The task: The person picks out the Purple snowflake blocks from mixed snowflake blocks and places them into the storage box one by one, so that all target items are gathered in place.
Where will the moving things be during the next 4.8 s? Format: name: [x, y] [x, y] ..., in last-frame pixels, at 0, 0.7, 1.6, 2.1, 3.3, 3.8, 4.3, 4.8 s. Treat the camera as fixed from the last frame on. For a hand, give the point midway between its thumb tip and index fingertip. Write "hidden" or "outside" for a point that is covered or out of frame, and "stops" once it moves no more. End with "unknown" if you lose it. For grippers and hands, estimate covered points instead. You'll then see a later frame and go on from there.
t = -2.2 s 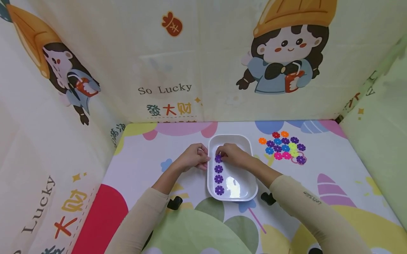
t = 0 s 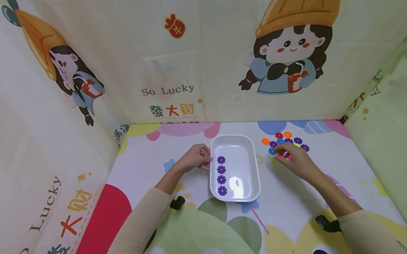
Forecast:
purple snowflake block: [305, 161] [305, 161] [304, 160] [304, 160] [286, 146] [263, 141] [237, 144] [228, 147]
right hand: [276, 157] [304, 160] [307, 162] [305, 161] [288, 146] [264, 142] [237, 144] [227, 147]

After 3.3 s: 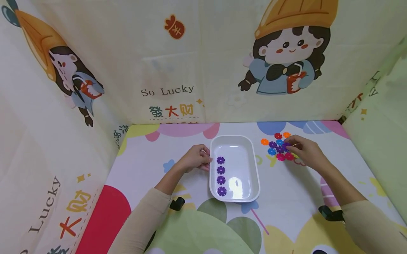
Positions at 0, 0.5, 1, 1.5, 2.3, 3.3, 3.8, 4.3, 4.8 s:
purple snowflake block: [286, 146] [263, 142] [237, 144] [227, 148] [223, 150] stops
right hand: [287, 147] [263, 142] [237, 144] [226, 147] [223, 150] [223, 150] [224, 150] [235, 147] [258, 144]

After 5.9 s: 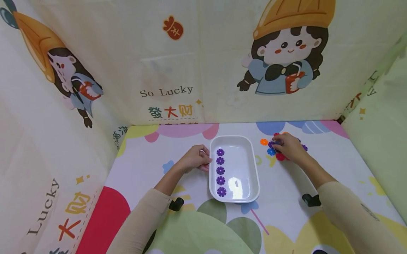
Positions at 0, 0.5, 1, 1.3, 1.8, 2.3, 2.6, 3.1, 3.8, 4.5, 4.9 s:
purple snowflake block: [272, 145] [272, 145] [271, 144] [271, 144] [269, 144] [258, 150] [245, 158] [235, 177] [235, 189] stops
right hand: [274, 144] [273, 145] [274, 145] [273, 144] [271, 144] [259, 150] [246, 159] [234, 179] [232, 189] [232, 191] [235, 181]

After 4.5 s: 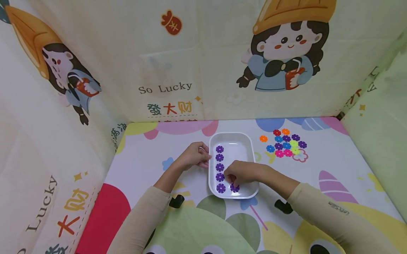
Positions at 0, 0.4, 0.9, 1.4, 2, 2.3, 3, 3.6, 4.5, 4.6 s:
purple snowflake block: [279, 146] [279, 146] [279, 146] [279, 146] [278, 146] [278, 146] [278, 145] [279, 145] [251, 153] [245, 156]
right hand: [231, 188] [235, 178] [259, 150] [280, 146] [279, 148] [279, 148] [279, 148] [280, 147] [251, 155] [245, 158]

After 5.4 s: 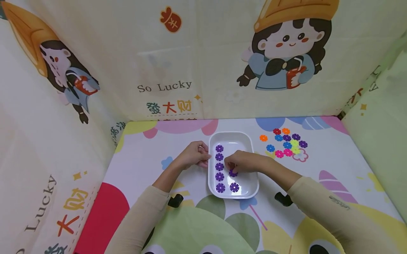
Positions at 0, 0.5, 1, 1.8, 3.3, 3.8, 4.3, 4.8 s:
right hand: [230, 174] [229, 176] [229, 176] [229, 175] [284, 146] [302, 140] [305, 142] [305, 144]

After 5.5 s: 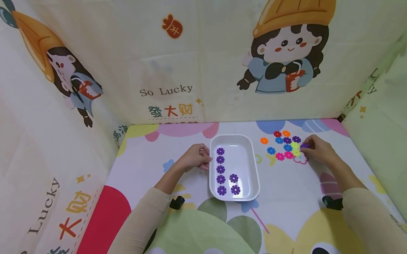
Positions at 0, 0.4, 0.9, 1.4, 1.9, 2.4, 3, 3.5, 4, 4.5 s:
purple snowflake block: [305, 146] [305, 146] [302, 143] [284, 143] [258, 148] [240, 158] [233, 166] stops
right hand: [306, 147] [307, 147] [303, 143] [285, 144] [259, 148] [239, 159] [230, 168] [230, 170] [229, 171] [229, 167]

